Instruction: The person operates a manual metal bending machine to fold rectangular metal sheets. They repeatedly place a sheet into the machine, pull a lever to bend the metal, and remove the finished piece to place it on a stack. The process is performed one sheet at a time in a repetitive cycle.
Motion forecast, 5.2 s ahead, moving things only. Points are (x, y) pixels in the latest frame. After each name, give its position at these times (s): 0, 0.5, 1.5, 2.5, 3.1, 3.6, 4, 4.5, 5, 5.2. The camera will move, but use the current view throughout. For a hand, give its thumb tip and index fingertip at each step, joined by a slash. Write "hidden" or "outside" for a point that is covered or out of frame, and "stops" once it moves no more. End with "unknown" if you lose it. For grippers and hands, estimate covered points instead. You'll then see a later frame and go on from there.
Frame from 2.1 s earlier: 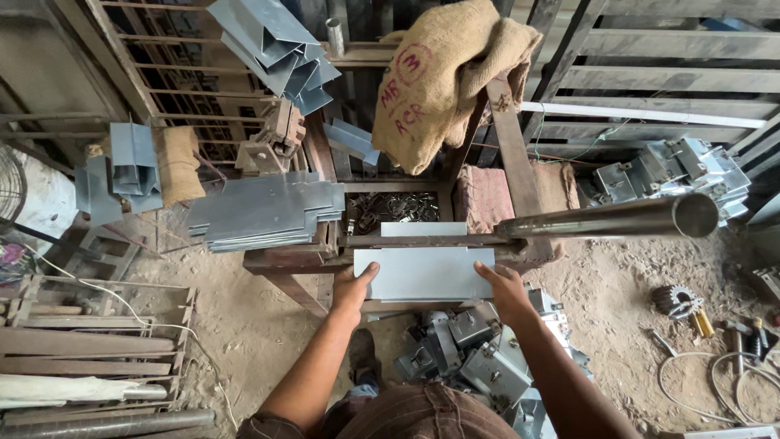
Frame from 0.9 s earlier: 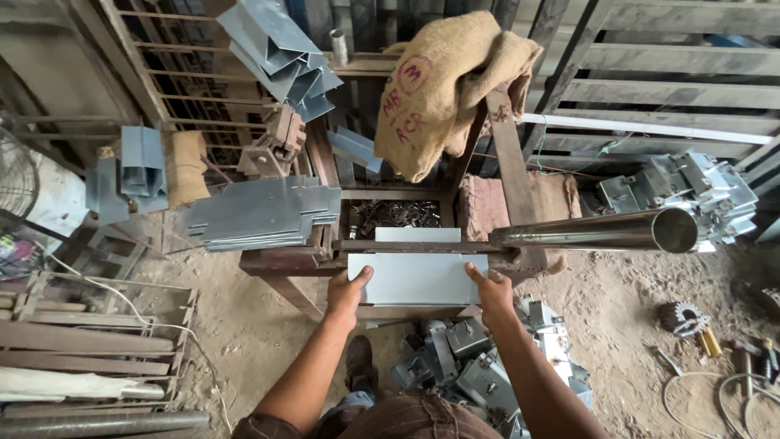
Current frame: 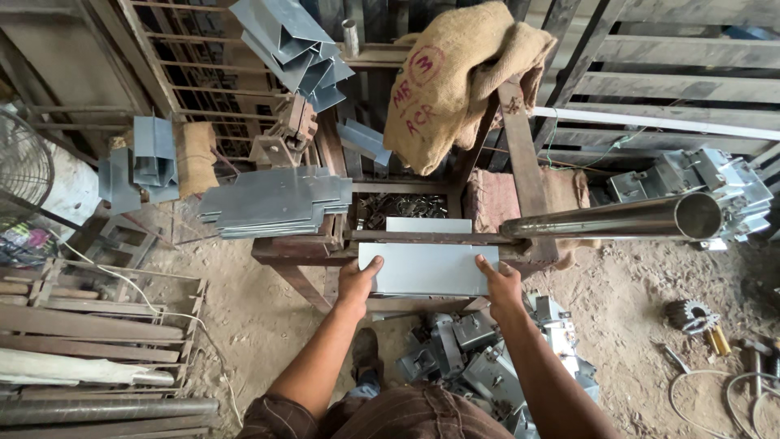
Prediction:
steel pipe lever: (611, 221) (611, 221) (611, 221) (627, 268) (572, 382) (544, 336) (535, 339) (544, 359) outside outside
left hand: (381, 259)/(380, 257) (380, 260)/(380, 257) (382, 260)/(383, 259) (458, 300)/(448, 287) (461, 292)/(450, 280) (458, 284)/(449, 274) (456, 288)/(452, 272) (455, 286)/(449, 278) (449, 298)/(446, 277) (437, 282)/(437, 271)
right hand: (478, 257)/(480, 262) (478, 257)/(479, 263) (481, 257)/(482, 263) (711, 202)/(652, 220) (578, 434)/outside (529, 412)/(536, 371) (526, 416)/(551, 377) (521, 422)/(553, 383) (461, 314)/(462, 278) (455, 300)/(457, 276)

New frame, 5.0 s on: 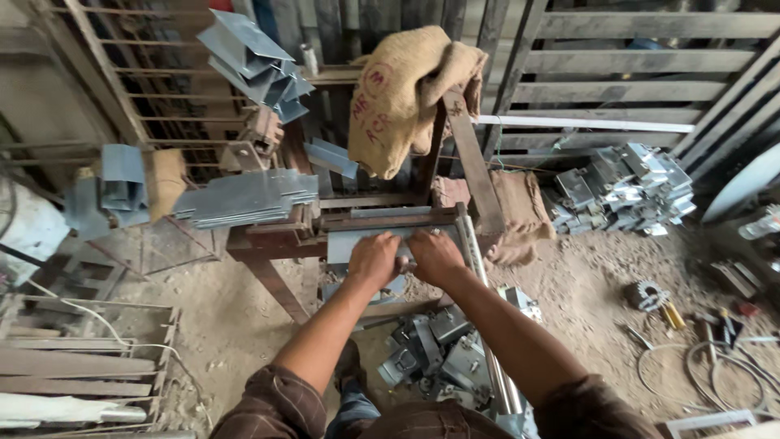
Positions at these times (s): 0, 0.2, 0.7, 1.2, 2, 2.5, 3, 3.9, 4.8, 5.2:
folded metal sheet: (390, 238) (386, 238) (383, 228) (387, 227) (379, 206) (394, 172) (385, 141) (385, 163) (390, 216) (390, 221)
steel pipe lever: (487, 311) (487, 311) (487, 311) (487, 311) (475, 299) (508, 200) (471, 97) stops
left hand: (400, 259)/(396, 242) (389, 249)/(389, 239) (392, 252)/(388, 250) (387, 241)/(382, 235) (391, 255)/(387, 240) (408, 226)/(398, 190) (409, 201)/(393, 168) (373, 240)/(357, 198) (379, 284)/(383, 286) (381, 286)/(384, 288)
right hand: (411, 271)/(410, 241) (407, 263)/(406, 242) (400, 267)/(404, 247) (398, 258)/(402, 241) (509, 361)/(511, 349) (562, 224)/(550, 195) (436, 211)/(459, 196) (414, 265)/(406, 256) (447, 332)/(452, 320) (463, 340)/(465, 335)

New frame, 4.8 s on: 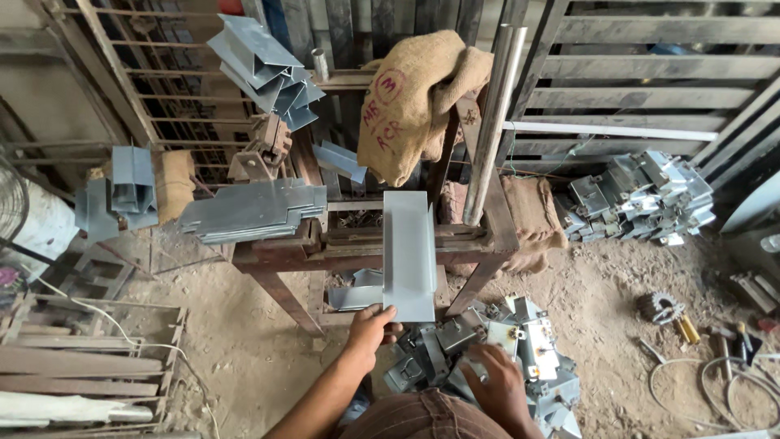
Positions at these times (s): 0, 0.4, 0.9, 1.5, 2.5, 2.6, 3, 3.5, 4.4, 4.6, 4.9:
folded metal sheet: (408, 256) (408, 259) (417, 281) (449, 336) (371, 283) (322, 276) stops
left hand: (393, 309)/(396, 311) (394, 310)/(398, 312) (410, 324)/(412, 327) (369, 366)/(378, 365) (271, 324)/(281, 321) (264, 310)/(275, 307) (260, 235)/(260, 223) (272, 224)/(270, 207) (272, 213)/(273, 194) (273, 223)/(275, 196) (272, 223)/(274, 207)
right hand: (463, 365)/(468, 353) (480, 374)/(482, 368) (452, 316)/(434, 322) (500, 376)/(494, 376) (410, 307)/(401, 308) (403, 296)/(392, 294) (414, 320)/(409, 314) (429, 305)/(420, 303) (392, 252)/(383, 251) (389, 253)/(380, 252) (396, 261)/(386, 259)

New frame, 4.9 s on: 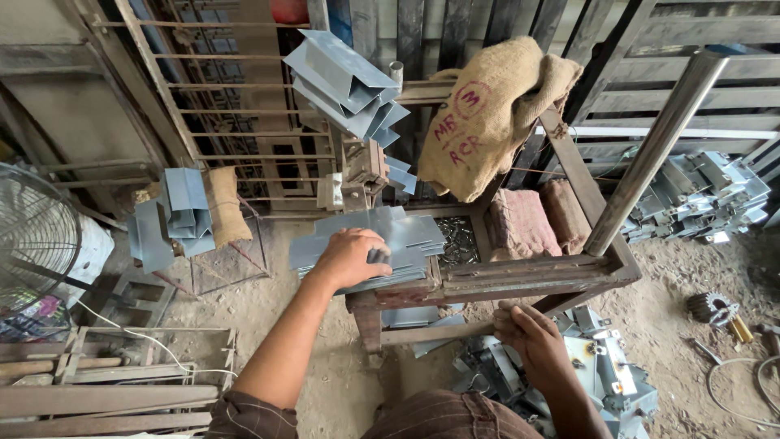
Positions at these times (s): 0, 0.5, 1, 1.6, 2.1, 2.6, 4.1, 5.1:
flat notched metal sheet: (367, 240) (367, 240) (368, 240) (356, 219) (352, 212) (581, 303) (524, 338) (529, 349)
left hand: (390, 275)/(386, 255) (387, 273)/(382, 254) (386, 271)/(383, 251) (380, 221)/(382, 213) (383, 213)/(372, 208) (603, 331)/(608, 315) (477, 343)/(478, 348) (486, 356)/(486, 358)
right hand: (520, 309)/(503, 306) (534, 334)/(517, 329) (541, 344)/(525, 337) (547, 344)/(528, 340) (568, 357)/(550, 354) (595, 358)/(567, 337) (565, 344)/(547, 344) (573, 345)/(558, 347)

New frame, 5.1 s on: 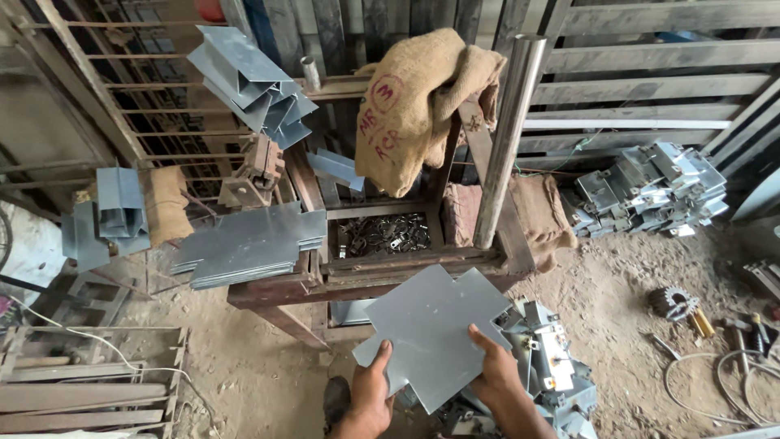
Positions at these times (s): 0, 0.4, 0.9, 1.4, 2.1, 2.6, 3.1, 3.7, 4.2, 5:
flat notched metal sheet: (433, 332) (441, 319) (435, 325) (419, 302) (430, 296) (420, 288) stops
left hand: (387, 340)/(394, 342) (393, 335)/(401, 341) (384, 330)/(393, 338) (373, 295)/(381, 300) (376, 282)/(386, 289) (368, 277)/(372, 292) (367, 280)/(371, 283) (365, 278)/(367, 278) stops
right hand: (474, 327)/(465, 329) (487, 310)/(479, 319) (483, 316)/(470, 318) (469, 298)/(460, 296) (469, 301)/(457, 310) (454, 309)/(441, 312) (488, 283)/(482, 281) (468, 265)/(482, 268) (467, 268)/(473, 273) (465, 265)/(468, 270)

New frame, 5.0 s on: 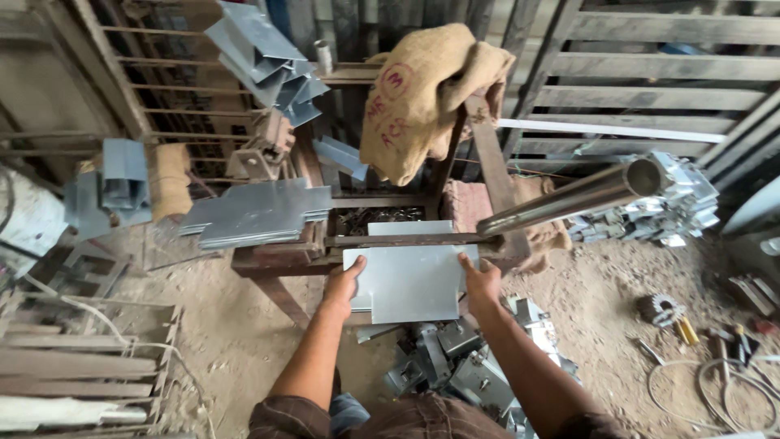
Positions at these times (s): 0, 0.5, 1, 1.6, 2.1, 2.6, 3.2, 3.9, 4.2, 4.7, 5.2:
flat notched metal sheet: (412, 273) (392, 271) (401, 276) (413, 275) (410, 275) (411, 272) (420, 279) (419, 273) stops
steel pipe lever: (569, 199) (569, 199) (569, 199) (569, 199) (569, 199) (569, 199) (574, 211) (564, 310) (552, 328) (533, 301) (508, 322)
left hand: (363, 260)/(364, 261) (346, 261)/(347, 259) (354, 264)/(356, 262) (364, 260)/(365, 262) (362, 258)/(363, 261) (362, 256)/(365, 261) (418, 318)/(409, 295) (427, 321)/(439, 281) (427, 317)/(437, 279) (423, 303)/(439, 278) (420, 306)/(436, 277)
right hand: (460, 255)/(463, 261) (448, 251)/(466, 255) (450, 257)/(457, 269) (461, 257)/(472, 260) (460, 254)/(467, 259) (459, 254)/(462, 260) (683, 149)/(606, 173) (610, 349)/(598, 360) (567, 366)/(557, 374) (530, 376)/(518, 357) (507, 394)/(517, 361)

